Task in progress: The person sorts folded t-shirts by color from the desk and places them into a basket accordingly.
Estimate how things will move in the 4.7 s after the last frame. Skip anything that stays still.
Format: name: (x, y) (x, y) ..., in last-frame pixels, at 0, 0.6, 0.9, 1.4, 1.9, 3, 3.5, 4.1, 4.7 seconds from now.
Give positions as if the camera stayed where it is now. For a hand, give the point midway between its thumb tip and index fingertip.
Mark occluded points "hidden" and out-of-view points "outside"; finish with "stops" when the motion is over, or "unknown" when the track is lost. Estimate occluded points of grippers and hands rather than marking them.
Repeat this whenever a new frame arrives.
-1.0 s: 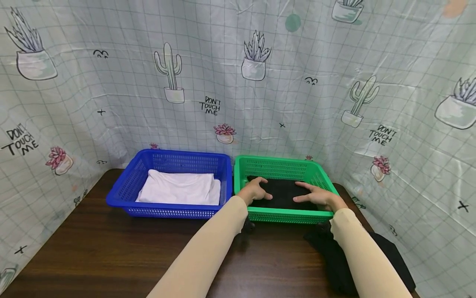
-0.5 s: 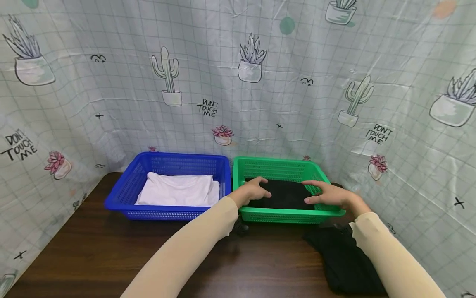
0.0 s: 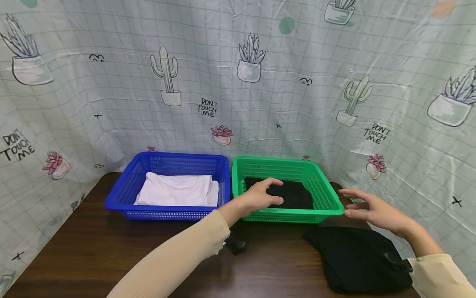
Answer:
folded black t-shirt: (360, 259) (360, 259) (360, 259) (356, 259) (342, 257) (329, 256) (332, 248) (313, 194) (287, 183)
left hand: (285, 190) (311, 232) (314, 242) (321, 242) (319, 243) (314, 241) (314, 233) (296, 180) (276, 171)
right hand: (342, 199) (374, 227) (374, 233) (370, 236) (353, 240) (340, 239) (345, 229) (328, 180) (301, 171)

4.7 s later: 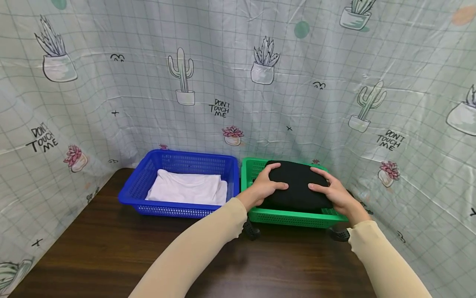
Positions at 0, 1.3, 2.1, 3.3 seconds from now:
folded black t-shirt: (296, 185) (288, 194) stops
left hand: (286, 173) (277, 184) stops
right hand: (311, 175) (300, 186) (299, 189) (299, 190)

